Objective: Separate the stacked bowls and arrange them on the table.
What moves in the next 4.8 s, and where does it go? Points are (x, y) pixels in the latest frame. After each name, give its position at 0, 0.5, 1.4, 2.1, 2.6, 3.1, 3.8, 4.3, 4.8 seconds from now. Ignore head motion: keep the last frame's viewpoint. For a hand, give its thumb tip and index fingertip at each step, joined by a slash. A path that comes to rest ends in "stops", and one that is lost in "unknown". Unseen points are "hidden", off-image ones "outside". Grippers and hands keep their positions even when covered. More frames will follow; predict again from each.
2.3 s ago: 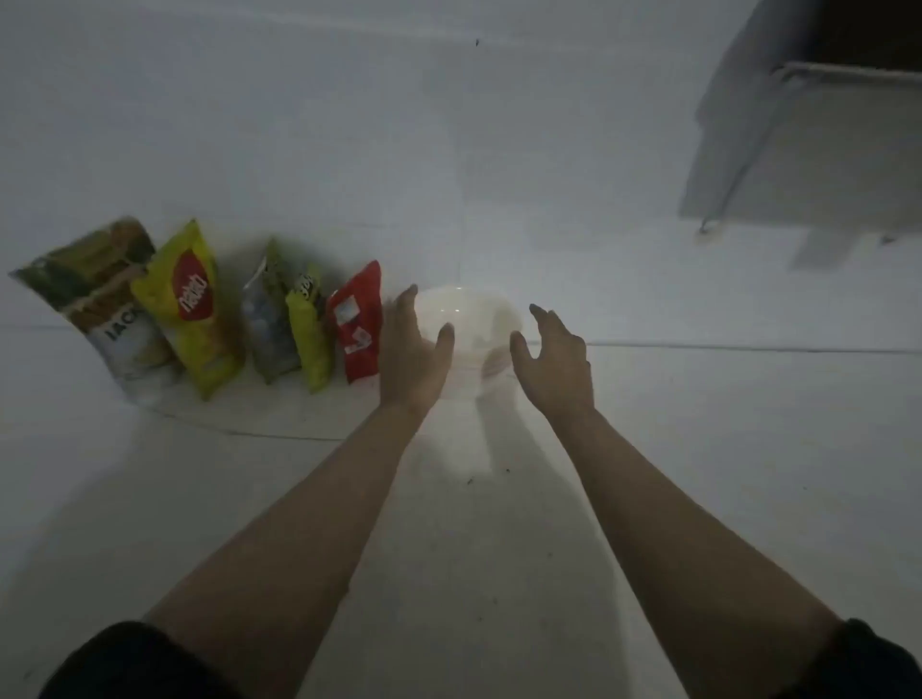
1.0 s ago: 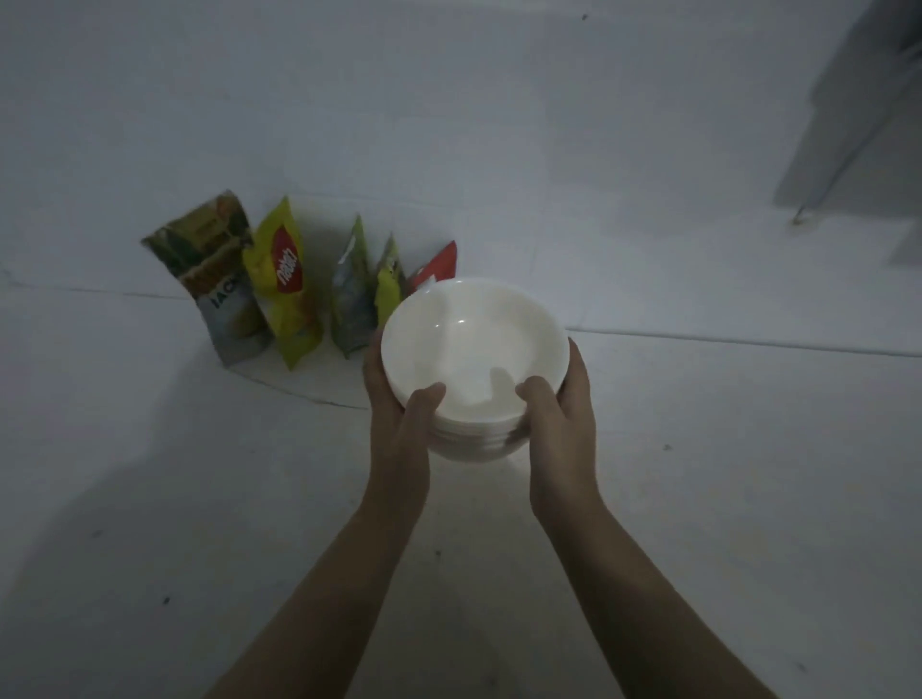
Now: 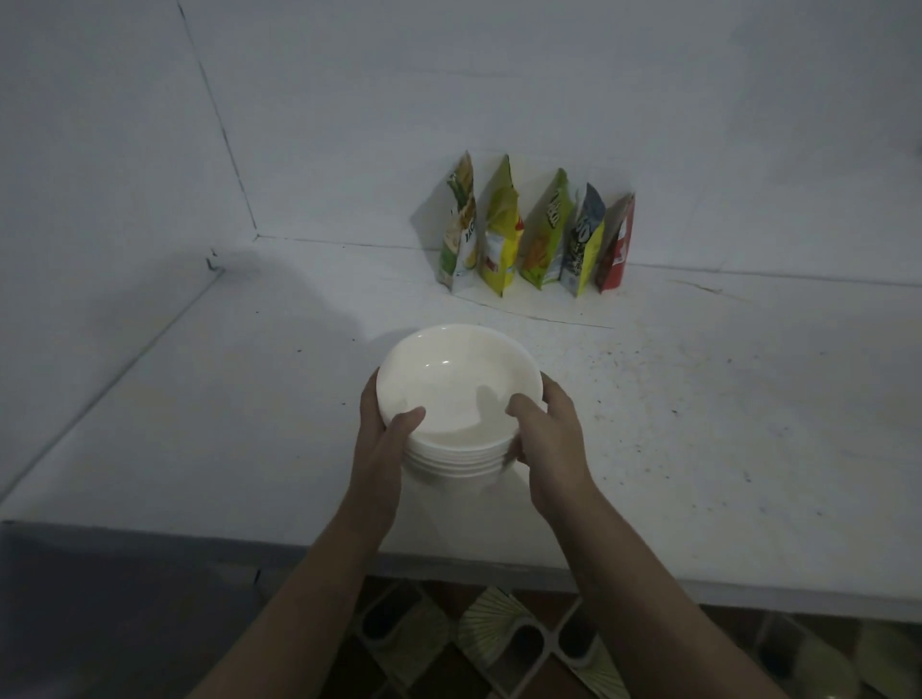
small shallow white bowl: (460, 385) (458, 382) (518, 323) (732, 332) (838, 346) (852, 349) stops
small shallow white bowl: hidden hidden hidden hidden (705, 345) (712, 356) (690, 317) (693, 335) (693, 341)
small shallow white bowl: hidden hidden hidden hidden hidden hidden (569, 325) (548, 332) (549, 331)
left hand: (427, 410)/(400, 364) (411, 394)/(399, 359) (435, 323)/(445, 298) (679, 309)/(656, 304) (684, 318)/(660, 330) (683, 335)/(678, 336) (540, 329)/(519, 336) (541, 346)/(530, 358) (587, 379)/(566, 372)
right hand: (508, 404)/(514, 370) (523, 399)/(520, 352) (566, 347)/(617, 292) (832, 349)/(828, 284) (872, 383)/(893, 379) (808, 357)/(778, 363) (741, 338)/(749, 318) (719, 357)/(743, 348) (719, 384)/(714, 378)

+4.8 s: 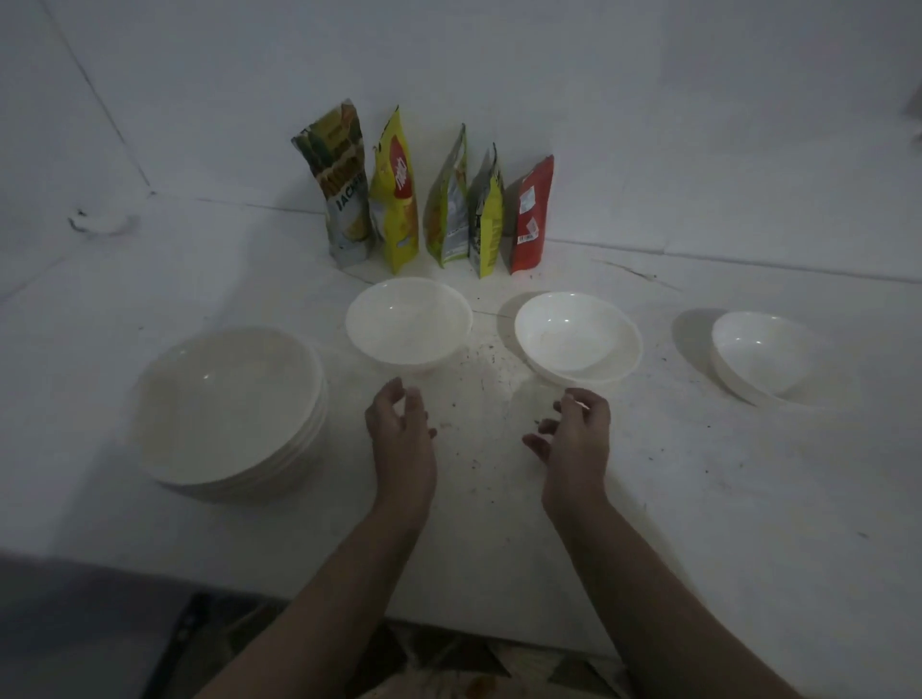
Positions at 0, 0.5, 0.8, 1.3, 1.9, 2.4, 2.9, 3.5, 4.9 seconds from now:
small shallow white bowl: (226, 404) (226, 404) (226, 404) (235, 395) (184, 269) (214, 296) stops
large deep cream bowl: hidden hidden hidden (126, 474) (188, 399) (184, 392) (180, 390) (224, 447) (129, 405)
large deep cream bowl: hidden hidden hidden hidden (222, 475) (218, 468) (210, 465) (278, 433) (217, 385)
large deep cream bowl: (248, 487) (248, 487) (248, 487) (239, 496) (262, 484) (255, 478) (254, 473) (290, 421) (271, 399)
left hand: (406, 387)/(398, 375) (249, 356)/(248, 309) (171, 370)/(170, 328) (150, 351)/(158, 337) (108, 298)/(97, 284) (163, 315)/(144, 312) (168, 372)/(177, 370) (259, 382)/(271, 349) (178, 381)/(209, 360)
right hand: (572, 399)/(568, 391) (381, 350)/(358, 347) (298, 371)/(304, 348) (292, 371)/(275, 363) (301, 408)/(313, 354) (299, 403)/(305, 348) (308, 408)/(321, 363) (333, 390)/(321, 382) (224, 382)/(220, 373)

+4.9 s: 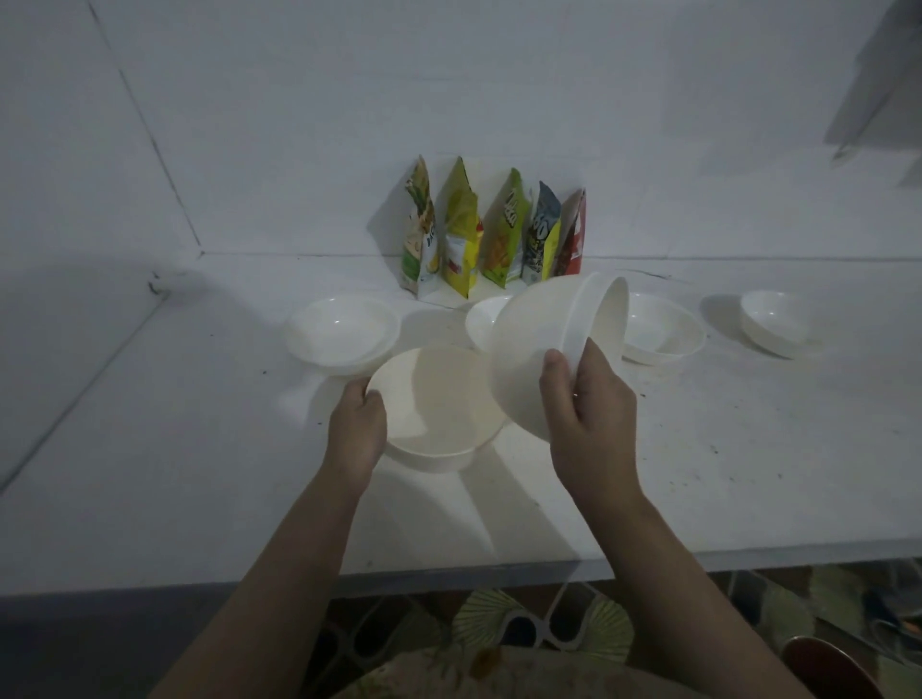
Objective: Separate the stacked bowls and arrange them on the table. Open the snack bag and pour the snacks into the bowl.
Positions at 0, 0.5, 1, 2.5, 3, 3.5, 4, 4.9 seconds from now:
large deep cream bowl: (602, 346) (604, 380) (662, 377) (720, 388) (736, 389) (772, 398) (772, 398) hidden
large deep cream bowl: (545, 356) (561, 381) (660, 370) (610, 395) (614, 397) (642, 395) stops
tan and green snack bag: (419, 226) (419, 226) (419, 226) (419, 226) (419, 226) (419, 226) (419, 226) (414, 206)
left hand: (371, 396)/(380, 377) (564, 354)/(546, 297) (736, 363)/(692, 307) (593, 387)/(570, 385) (595, 390)/(572, 389) (540, 324)/(532, 311) (372, 239)/(376, 239) (397, 194)/(419, 211)
right hand: (553, 352)/(534, 350) (593, 351)/(565, 346) (753, 328)/(718, 361) (783, 409)/(815, 439) (781, 406)/(766, 400) (631, 321)/(607, 314) (427, 224)/(439, 220) (416, 206)/(421, 197)

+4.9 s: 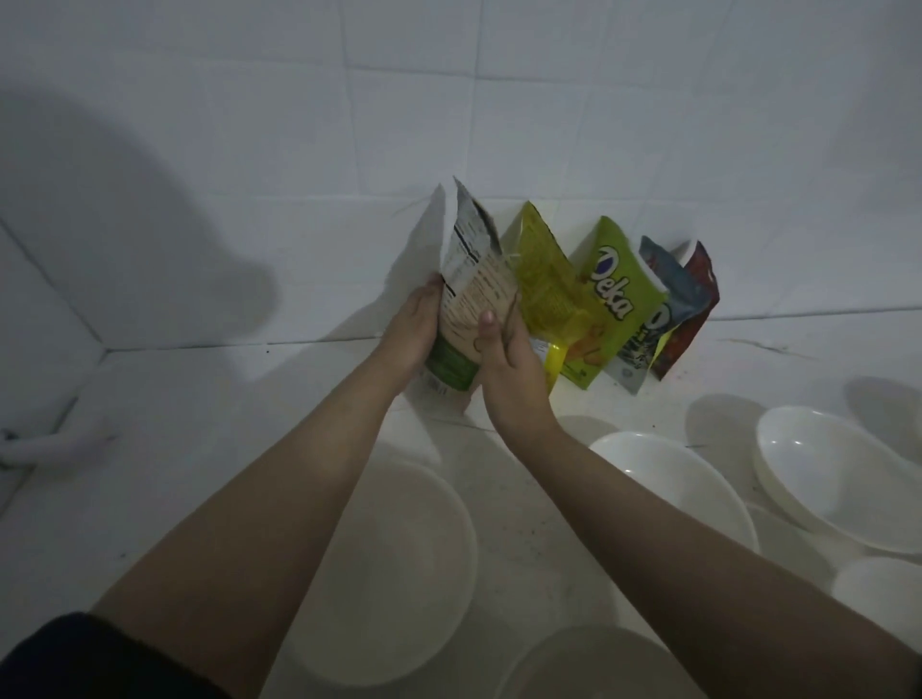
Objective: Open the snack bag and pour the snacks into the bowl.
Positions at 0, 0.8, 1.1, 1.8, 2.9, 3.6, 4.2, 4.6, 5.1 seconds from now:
tan and green snack bag: (470, 293) outside outside outside outside outside outside outside (194, 515)
left hand: (436, 268)/(465, 286) outside/(41, 547) outside unknown
right hand: (485, 308)/(485, 282) (297, 632)/(68, 654) outside outside outside outside outside outside (330, 534)/(258, 460)

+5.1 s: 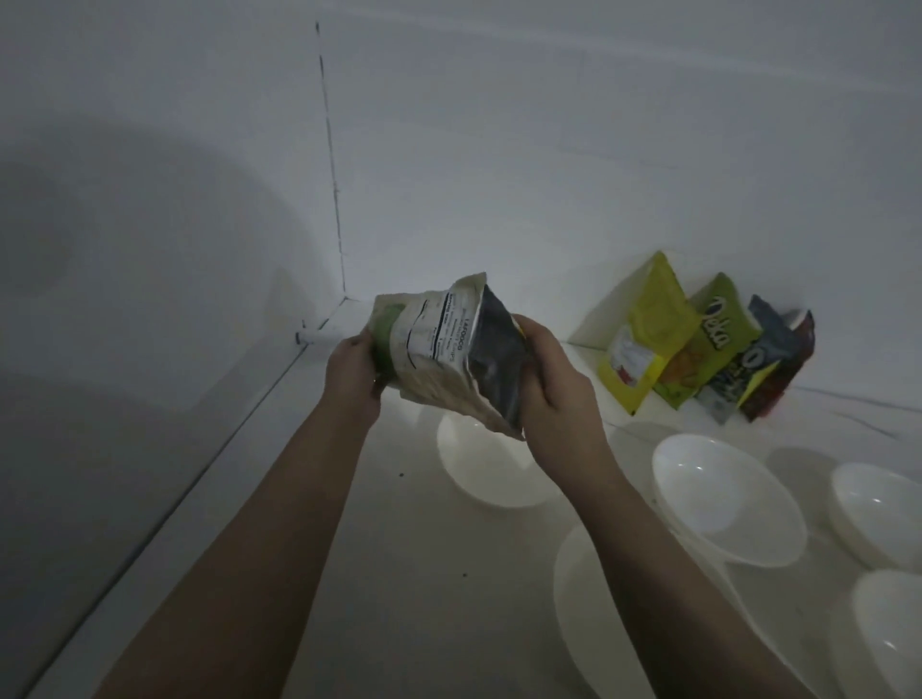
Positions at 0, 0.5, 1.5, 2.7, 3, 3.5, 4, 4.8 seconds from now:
tan and green snack bag: (448, 353) (461, 362) (459, 357) (453, 357) (453, 355) (440, 347) (426, 341) (428, 338)
left hand: (377, 331)/(386, 333) (373, 310)/(381, 319) (377, 291)/(385, 300) (370, 282)/(373, 285) (369, 281)/(373, 284) (350, 278)/(356, 279) (331, 275)/(337, 277) (331, 274)/(339, 275)
right hand: (530, 359)/(506, 318) (546, 331)/(533, 338) (557, 364)/(547, 371) (548, 373)/(538, 374) (549, 372)/(537, 372) (538, 358)/(526, 357) (524, 350)/(510, 350) (526, 343)/(513, 345)

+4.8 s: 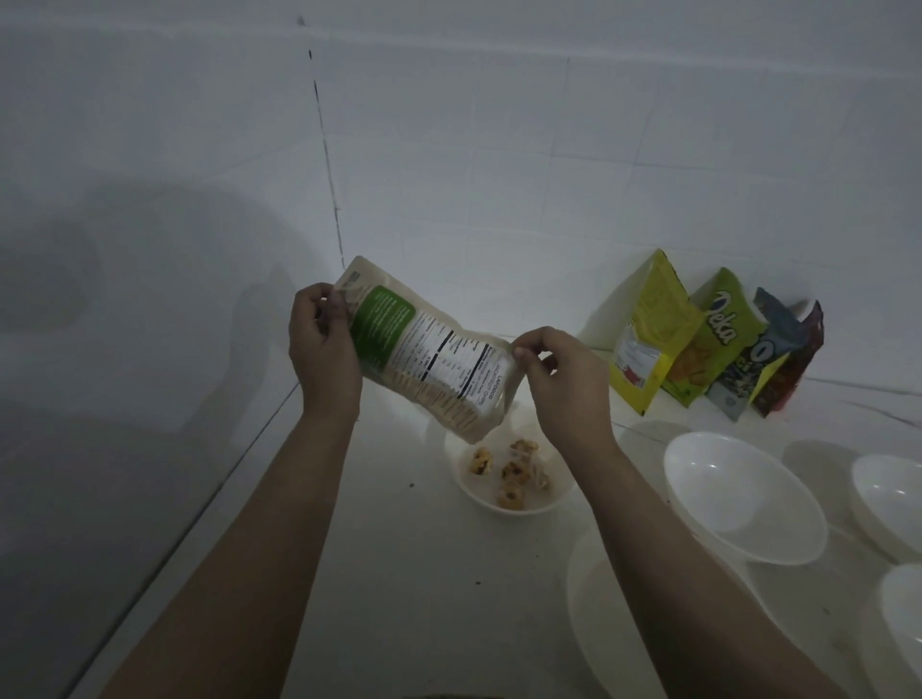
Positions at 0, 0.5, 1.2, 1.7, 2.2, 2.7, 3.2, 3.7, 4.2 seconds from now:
tan and green snack bag: (428, 350) (422, 354) (418, 355) (416, 359) (439, 364) (645, 391) (728, 409) (717, 408) (728, 403)
left hand: (330, 293)/(337, 294) (323, 298)/(329, 298) (315, 302)/(321, 302) (310, 309)/(317, 307) (330, 321)/(335, 320) (541, 340)/(538, 338) (633, 351)/(629, 344) (640, 345)/(630, 336) (657, 335)/(648, 327)
right hand: (525, 349)/(513, 353) (521, 346)/(508, 348) (516, 342)/(504, 344) (518, 340)/(505, 340) (546, 329)/(532, 330) (774, 369)/(760, 365) (846, 412)/(825, 413) (818, 426)/(809, 432) (822, 420)/(813, 426)

